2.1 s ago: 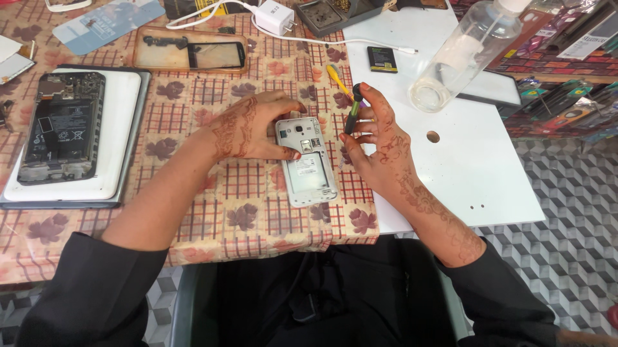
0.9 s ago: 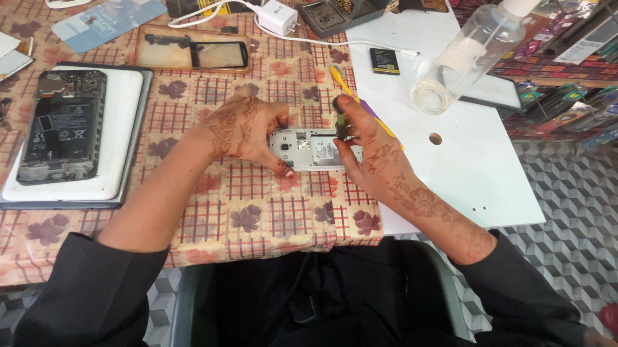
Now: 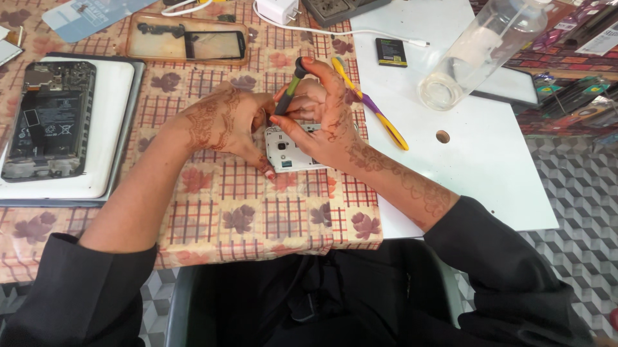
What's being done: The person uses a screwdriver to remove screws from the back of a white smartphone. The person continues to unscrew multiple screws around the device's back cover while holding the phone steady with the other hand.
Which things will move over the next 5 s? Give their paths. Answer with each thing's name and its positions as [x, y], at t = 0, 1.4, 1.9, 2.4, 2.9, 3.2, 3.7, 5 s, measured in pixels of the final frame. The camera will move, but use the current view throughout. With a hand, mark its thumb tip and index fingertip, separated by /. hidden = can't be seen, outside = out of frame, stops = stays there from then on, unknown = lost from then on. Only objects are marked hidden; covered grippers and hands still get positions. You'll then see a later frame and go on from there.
green and black screwdriver: [290, 91] [274, 98] [281, 94] [284, 98] [285, 93] [284, 93] [286, 96] [285, 98]
left hand: [264, 179]/[266, 122] [268, 179]/[298, 101] [264, 171]/[283, 112] [266, 170]/[282, 116] [268, 140]/[273, 117] [261, 135]/[273, 116] [258, 110]/[264, 96] [256, 107]/[264, 93]
right hand: [279, 122]/[306, 61] [274, 117]/[277, 74] [281, 118]/[291, 65] [275, 121]/[288, 62] [281, 112]/[298, 52] [277, 122]/[291, 66] [278, 121]/[293, 67] [280, 117]/[301, 64]

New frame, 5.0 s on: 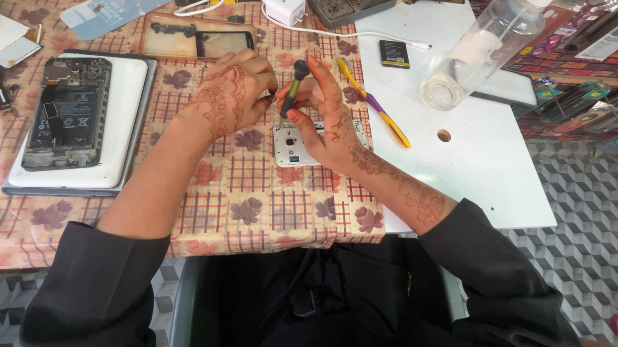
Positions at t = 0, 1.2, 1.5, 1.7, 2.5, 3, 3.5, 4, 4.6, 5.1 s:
green and black screwdriver: [292, 93] [294, 96] [295, 97] [294, 93] [303, 91] [315, 96] [309, 99] [305, 101] [303, 104] [308, 100]
left hand: [262, 103]/[271, 89] [268, 144]/[276, 117] [269, 144]/[277, 118] [269, 144]/[277, 118] [272, 137]/[275, 121] [248, 123]/[244, 102] [278, 141]/[278, 121] stops
right hand: [286, 112]/[308, 60] [286, 115]/[311, 63] [283, 116]/[294, 69] [290, 117]/[305, 65] [297, 110]/[318, 60] [310, 114]/[328, 67] [304, 115]/[317, 68] [301, 114]/[308, 72] [301, 116]/[307, 78] [300, 119]/[314, 72]

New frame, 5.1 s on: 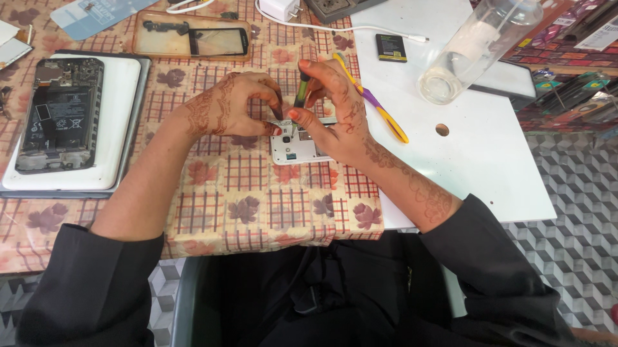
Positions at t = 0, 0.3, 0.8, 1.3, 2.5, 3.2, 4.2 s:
green and black screwdriver: [301, 95] [299, 92] [298, 96] [299, 96] [321, 114] [321, 114] [312, 115]
left hand: [274, 137]/[272, 116] [274, 137]/[272, 116] [274, 138]/[273, 115] [279, 143]/[289, 122] [279, 138]/[293, 128] [234, 102]/[249, 89] [269, 122]/[272, 102]
right hand: [293, 115]/[306, 67] [297, 108]/[308, 59] [293, 118]/[309, 68] [296, 108]/[307, 60] [325, 120]/[332, 82] [328, 121]/[332, 86] [310, 149]/[308, 88]

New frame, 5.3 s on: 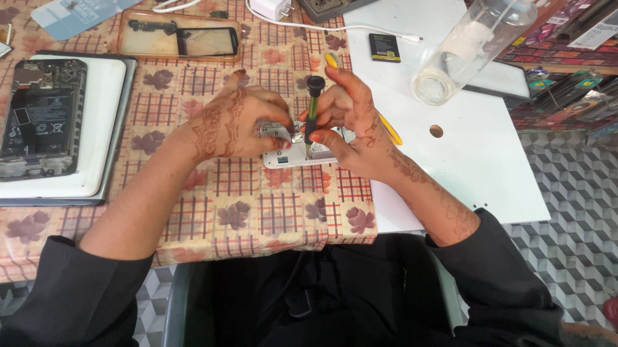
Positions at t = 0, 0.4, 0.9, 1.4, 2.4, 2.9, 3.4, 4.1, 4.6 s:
green and black screwdriver: [312, 114] [311, 117] [311, 111] [314, 115] [318, 114] [321, 112] [369, 71] [356, 76] [355, 78]
left hand: [282, 153]/[283, 133] [278, 134]/[277, 124] [268, 124]/[278, 120] [270, 123]/[276, 120] [294, 167]/[305, 145] [297, 168]/[300, 152] [229, 104]/[240, 100] [222, 110]/[237, 104] [222, 108]/[237, 103]
right hand: [312, 137]/[327, 68] [312, 140]/[315, 75] [316, 131]/[319, 82] [312, 141]/[315, 88] [318, 128]/[325, 82] [320, 125]/[333, 83] [373, 80]/[388, 33] [359, 84]/[363, 36] [358, 83]/[364, 46]

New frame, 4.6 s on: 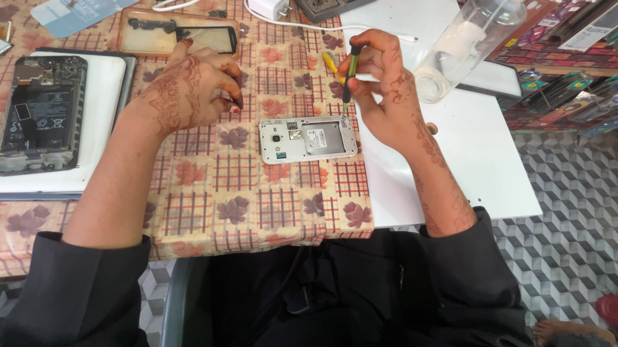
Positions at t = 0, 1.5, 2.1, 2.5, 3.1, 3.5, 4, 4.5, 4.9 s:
green and black screwdriver: [351, 75] [359, 69] [359, 70] [358, 69] [351, 73] [367, 73] [360, 70] [361, 79] [342, 106]
left hand: [219, 106]/[234, 101] [229, 107]/[231, 96] [217, 105]/[229, 91] [217, 103]/[230, 93] [217, 95]/[228, 86] [262, 108]/[259, 107] [320, 142]/[319, 122] [327, 125]/[332, 116] [327, 121]/[336, 114]
right hand: [354, 80]/[359, 44] [356, 76]/[380, 30] [358, 77]/[378, 31] [351, 81]/[372, 32] [341, 93]/[366, 48] [360, 94]/[389, 49] [351, 86]/[381, 31] [357, 95]/[377, 47] [364, 101]/[368, 59]

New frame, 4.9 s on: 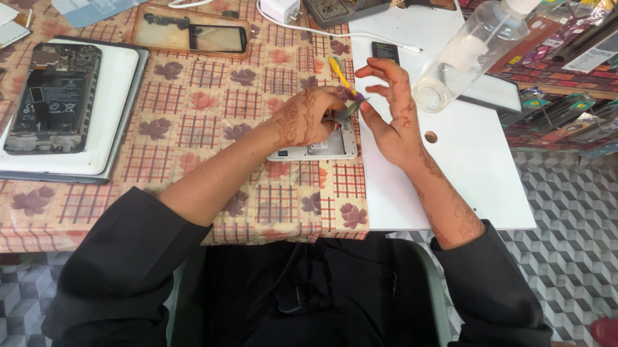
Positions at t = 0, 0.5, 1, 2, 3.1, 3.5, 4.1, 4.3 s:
green and black screwdriver: [348, 112] [352, 141] [387, 78] [374, 95] [369, 99] [366, 97] [363, 98] [361, 98]
right hand: [369, 108]/[375, 68] [365, 145]/[354, 132] [381, 89]/[416, 50] [377, 106]/[393, 72] [365, 106]/[387, 79] [365, 106]/[382, 76] [363, 108]/[378, 79] [353, 115]/[370, 81]

